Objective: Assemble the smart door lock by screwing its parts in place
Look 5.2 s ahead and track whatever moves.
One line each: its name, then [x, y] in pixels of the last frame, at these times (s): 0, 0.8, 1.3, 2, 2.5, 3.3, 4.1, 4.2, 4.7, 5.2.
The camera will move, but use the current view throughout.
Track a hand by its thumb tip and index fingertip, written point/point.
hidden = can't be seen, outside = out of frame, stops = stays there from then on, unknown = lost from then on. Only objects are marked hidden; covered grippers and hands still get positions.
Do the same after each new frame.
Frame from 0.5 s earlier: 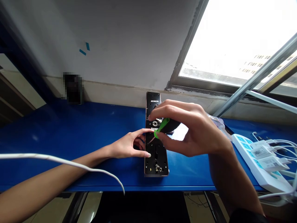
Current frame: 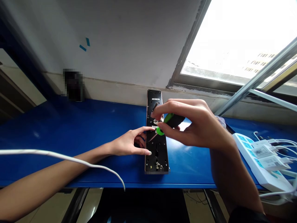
green and black screwdriver: [167, 123] [170, 125] [170, 127] [170, 127] [170, 128] [178, 126] [181, 127] [184, 125] [209, 125] [212, 125]
small black screw: [148, 143] [148, 143] [148, 143] [148, 143] [148, 143] [153, 150] [155, 146] [157, 144] hidden hidden
left hand: [151, 155]/[155, 130] [152, 155]/[154, 133] [152, 159]/[155, 135] [149, 160]/[152, 141] [150, 160]/[152, 141] [148, 150]/[150, 149] [149, 144]/[149, 146] [152, 144]/[152, 144] [182, 136]/[184, 139] [180, 136]/[183, 139]
right hand: [162, 125]/[154, 120] [165, 130]/[160, 122] [165, 129]/[157, 124] [167, 132]/[154, 121] [164, 134]/[159, 127] [176, 129]/[168, 125] [179, 130]/[168, 122] [183, 129]/[173, 121] [207, 123]/[200, 112] [211, 123]/[205, 113]

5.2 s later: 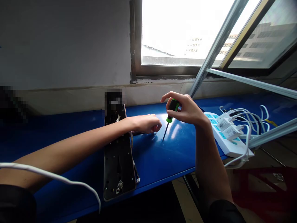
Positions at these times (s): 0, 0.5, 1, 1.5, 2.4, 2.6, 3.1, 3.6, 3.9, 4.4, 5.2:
green and black screwdriver: [171, 115] [170, 114] [139, 110] [114, 111] [109, 113] [111, 115] [110, 118] [111, 121] [106, 122] [110, 122] [110, 126]
left hand: [150, 132]/[154, 134] [148, 130]/[153, 131] [110, 138]/[116, 132] [119, 151]/[125, 139] [120, 152]/[125, 137] [120, 153]/[125, 137] [120, 155]/[124, 138] [119, 157]/[123, 138] [118, 158]/[123, 139] [118, 160]/[122, 141] [116, 167]/[120, 143]
right hand: [170, 113]/[162, 104] [167, 113]/[162, 101] [130, 109]/[137, 92] [107, 112]/[104, 96] [97, 111]/[100, 103] [88, 120]/[115, 112] [112, 123]/[86, 112] [108, 125]/[96, 119] [106, 129]/[86, 119] [102, 127]/[92, 117] [105, 130]/[91, 123]

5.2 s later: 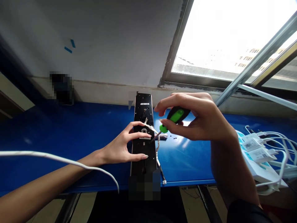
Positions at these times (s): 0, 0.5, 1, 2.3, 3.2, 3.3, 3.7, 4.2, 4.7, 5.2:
green and black screwdriver: [171, 120] [170, 121] [171, 121] [175, 116] [203, 118] stops
left hand: [146, 157]/[151, 138] [146, 156]/[149, 132] [144, 149]/[150, 138] [148, 145]/[150, 142] [171, 132]/[174, 137] [171, 133]/[174, 137] [168, 132]/[172, 134] [169, 133]/[170, 136] [171, 134]/[172, 137] [171, 135]/[173, 139]
right hand: [164, 122]/[157, 115] [164, 126]/[156, 111] [161, 127]/[159, 117] [172, 123]/[165, 109] [202, 115]/[200, 106] stops

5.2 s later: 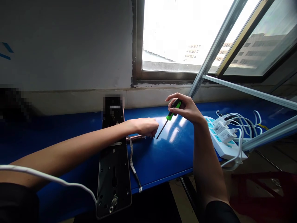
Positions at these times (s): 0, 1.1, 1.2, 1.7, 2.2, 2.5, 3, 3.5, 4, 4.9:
green and black screwdriver: [172, 112] [171, 113] [171, 113] [170, 113] [171, 113] [169, 115] [143, 120] [88, 113] [91, 106] [90, 108]
left hand: [148, 135]/[151, 139] [147, 133]/[153, 137] [147, 134]/[152, 138] [150, 135]/[152, 139] [148, 133]/[153, 136] [147, 133]/[150, 135] [119, 134]/[124, 135] [98, 142]/[104, 141] [98, 145]/[107, 140] [101, 145]/[108, 144]
right hand: [169, 110]/[166, 102] [169, 110]/[166, 102] [169, 110]/[166, 102] [168, 111]/[165, 103] [168, 111]/[165, 102] [167, 111]/[164, 102] [140, 120]/[136, 106] [87, 124]/[70, 101] [86, 111]/[79, 94] [75, 107]/[80, 100]

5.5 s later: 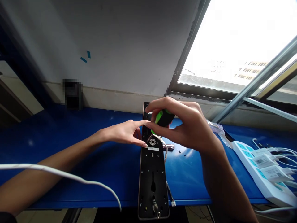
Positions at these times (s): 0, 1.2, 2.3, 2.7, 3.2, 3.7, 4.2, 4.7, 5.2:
green and black screwdriver: [161, 121] [165, 119] [166, 120] [166, 119] [166, 119] [167, 116] [173, 114] [204, 114] [213, 129]
left hand: [148, 148]/[148, 134] [143, 149]/[150, 137] [141, 147]/[149, 136] [140, 147]/[149, 137] [140, 147]/[149, 136] [140, 146]/[150, 136] [145, 145]/[150, 137] [156, 144]/[156, 146] [178, 141]/[181, 147]
right hand: [150, 124]/[146, 115] [159, 119]/[149, 105] [160, 119]/[152, 108] [163, 120]/[150, 106] [158, 122]/[152, 107] [165, 121]/[153, 102] [172, 120]/[160, 101] [197, 121]/[200, 101] [207, 127]/[206, 112]

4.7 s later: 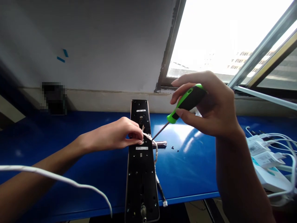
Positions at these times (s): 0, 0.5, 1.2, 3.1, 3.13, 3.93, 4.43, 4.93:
green and black screwdriver: [183, 107] [202, 121] [200, 124] [200, 124] [200, 123] [140, 102] [138, 104] [129, 107]
left hand: [142, 143]/[143, 145] [169, 138]/[173, 143] [166, 139]/[170, 142] unknown
right hand: [178, 115]/[174, 92] [196, 120]/[194, 104] [195, 121]/[192, 107] [195, 121]/[194, 105] [195, 120]/[195, 104] [135, 102]/[132, 88] [134, 106]/[124, 87] [124, 114]/[111, 94]

